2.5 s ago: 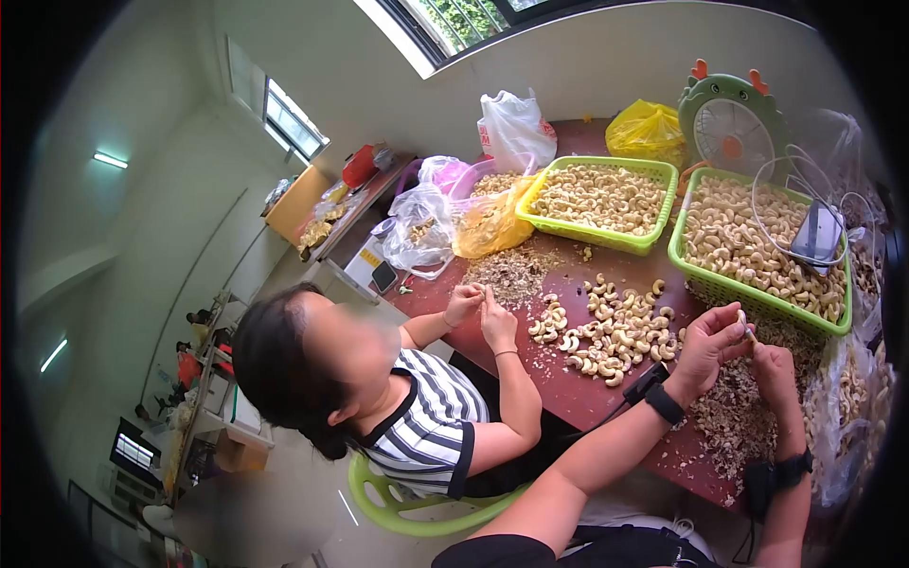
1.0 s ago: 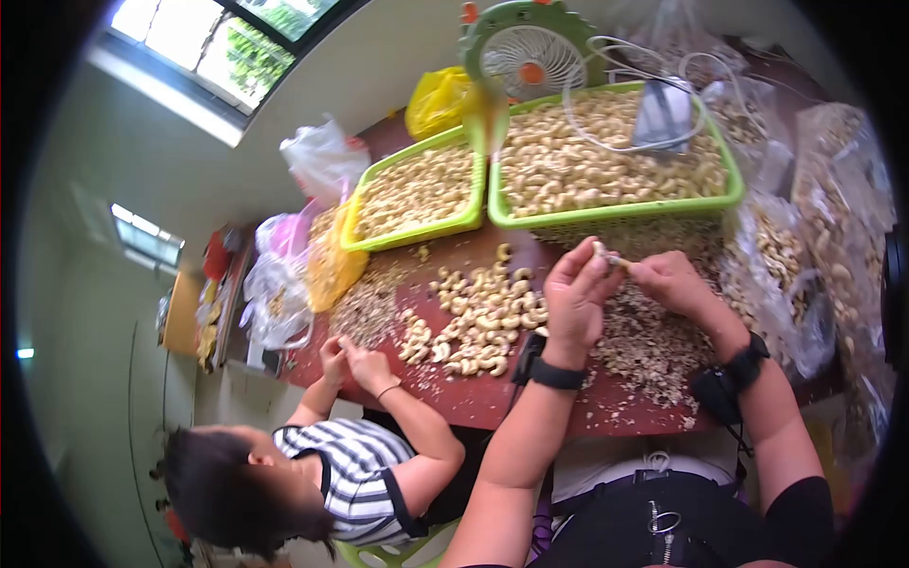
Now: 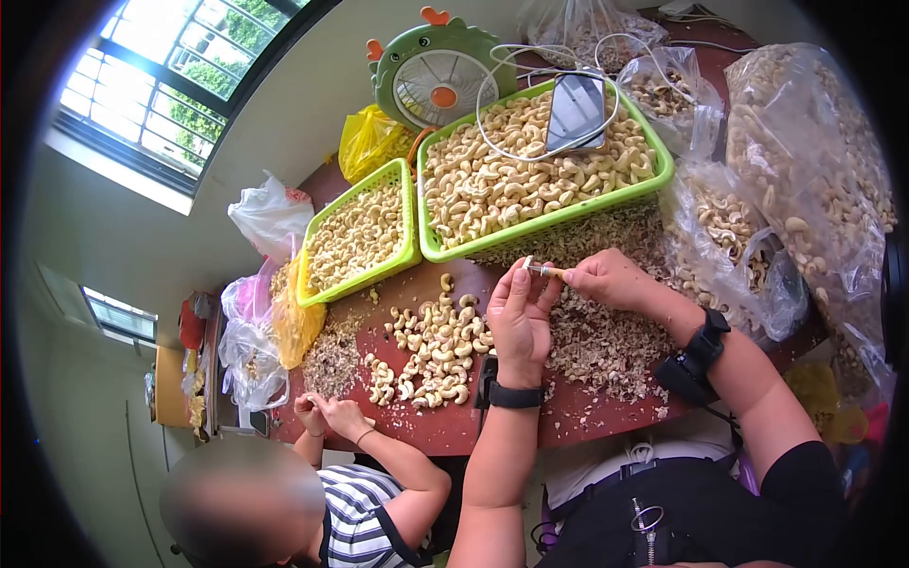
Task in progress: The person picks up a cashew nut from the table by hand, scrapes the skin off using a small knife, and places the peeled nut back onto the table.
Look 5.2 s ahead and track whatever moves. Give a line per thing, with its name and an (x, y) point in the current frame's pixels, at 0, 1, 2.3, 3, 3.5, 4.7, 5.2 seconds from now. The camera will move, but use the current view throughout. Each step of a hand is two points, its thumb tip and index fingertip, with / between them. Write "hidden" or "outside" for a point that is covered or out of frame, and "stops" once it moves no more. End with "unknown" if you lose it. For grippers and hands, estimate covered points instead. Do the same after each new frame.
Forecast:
small peeling knife: (555, 271) (560, 265) (555, 268) (555, 273) (557, 267) (570, 250) (573, 245)
pale cashew nut: (528, 264) (534, 263) (536, 263) (534, 262) (534, 273) (528, 288) (535, 285)
left hand: (523, 276)/(526, 261) (529, 278)/(527, 261) (529, 276)/(527, 263) (528, 275)/(527, 261) (532, 282)/(527, 271) (529, 291)/(515, 293) (528, 290)/(519, 291)
right hand: (564, 275)/(588, 299) (566, 269)/(585, 295) (565, 273)/(588, 298) (564, 277)/(586, 300) (566, 272)/(585, 295) (580, 248)/(602, 265) (584, 242)/(603, 260)

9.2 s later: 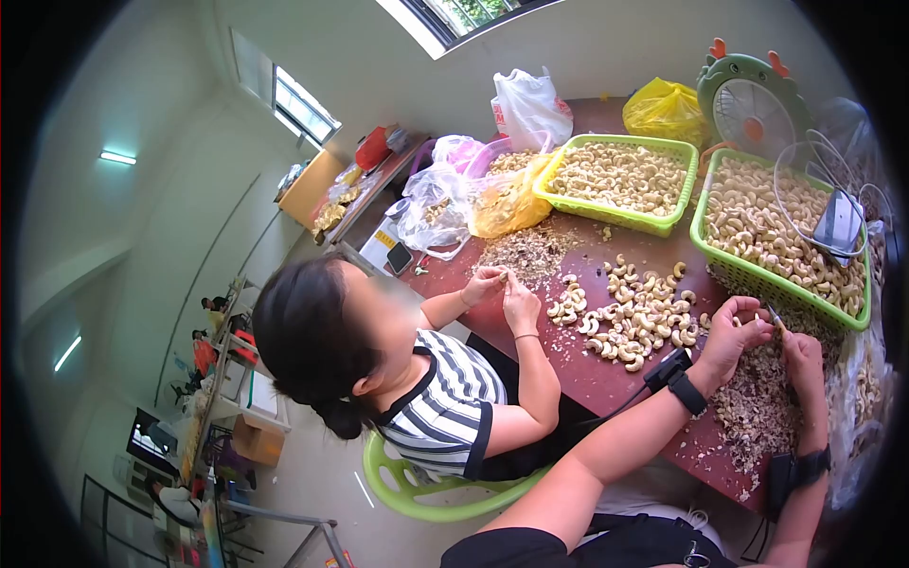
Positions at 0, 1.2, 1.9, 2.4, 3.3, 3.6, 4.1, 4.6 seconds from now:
pale cashew nut: (760, 318) hidden (735, 306) (740, 310) hidden hidden hidden hidden
left hand: (761, 321)/(757, 303) (744, 316)/(748, 297) (737, 320)/(736, 286) (739, 312)/(737, 289) (734, 300)/(736, 289) (734, 307)/(734, 292) (734, 317)/(734, 293) (721, 303)/(718, 281)

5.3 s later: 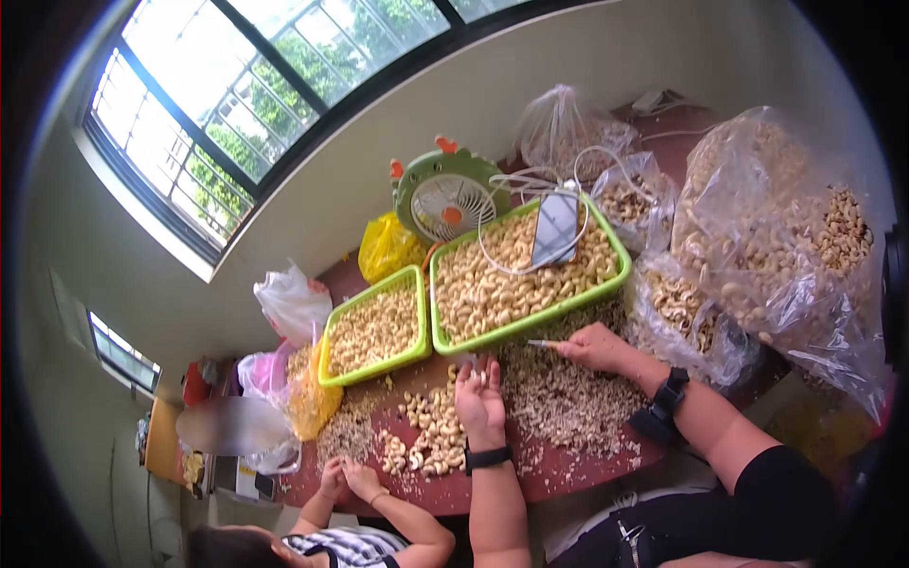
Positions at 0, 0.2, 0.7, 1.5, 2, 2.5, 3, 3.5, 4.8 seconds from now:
small peeling knife: (547, 344) (546, 343) (546, 344) (535, 356) (541, 346) (550, 337) (559, 320) (554, 340) (547, 349)
pale cashew nut: (479, 376) (477, 377) (470, 378) (616, 299) hidden hidden hidden hidden hidden
left hand: (479, 378)/(469, 362) (463, 373)/(466, 361) (444, 377)/(460, 361) (592, 283)/(607, 274) (561, 342)/(572, 351) (453, 430)/(415, 406) (286, 453)/(280, 457) (378, 395)/(361, 394) (445, 374)/(429, 372)
right hand: (560, 349)/(578, 361) (558, 349)/(578, 361) (557, 347)/(576, 361) (553, 351)/(556, 343) (567, 342)/(575, 348) (565, 330)/(559, 345) (568, 320)/(585, 329) (565, 338)/(587, 351) (559, 350)/(581, 359)

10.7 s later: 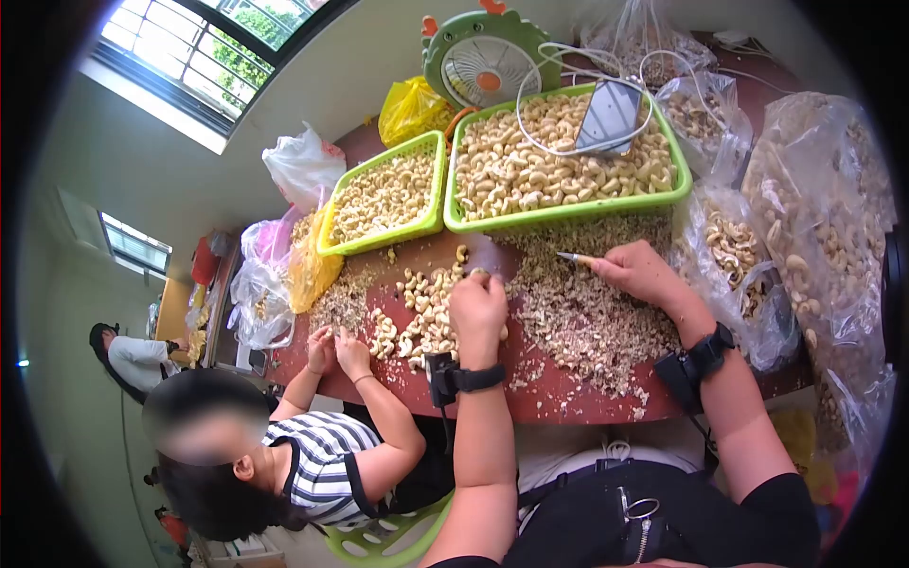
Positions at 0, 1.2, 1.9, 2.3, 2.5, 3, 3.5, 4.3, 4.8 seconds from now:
small peeling knife: (579, 258) (567, 263) stops
cashew nut with brown skin: (481, 277) (546, 263) (545, 266) (549, 269) (549, 267) (546, 262) (546, 272) (542, 269) (539, 270)
left hand: (495, 281)/(489, 283) (546, 273)/(539, 242) (546, 276)/(543, 250) (541, 275)/(548, 259) (542, 276)/(549, 258) (540, 272)/(543, 250) (536, 276)/(545, 262) (535, 271)/(531, 267) (532, 271)/(527, 266)
right hand: (594, 264)/(617, 280) (581, 268)/(598, 294) (577, 276)/(603, 300) (581, 273)/(606, 297) (582, 267)/(604, 296) (576, 277)/(604, 305) (582, 272)/(607, 297) unknown

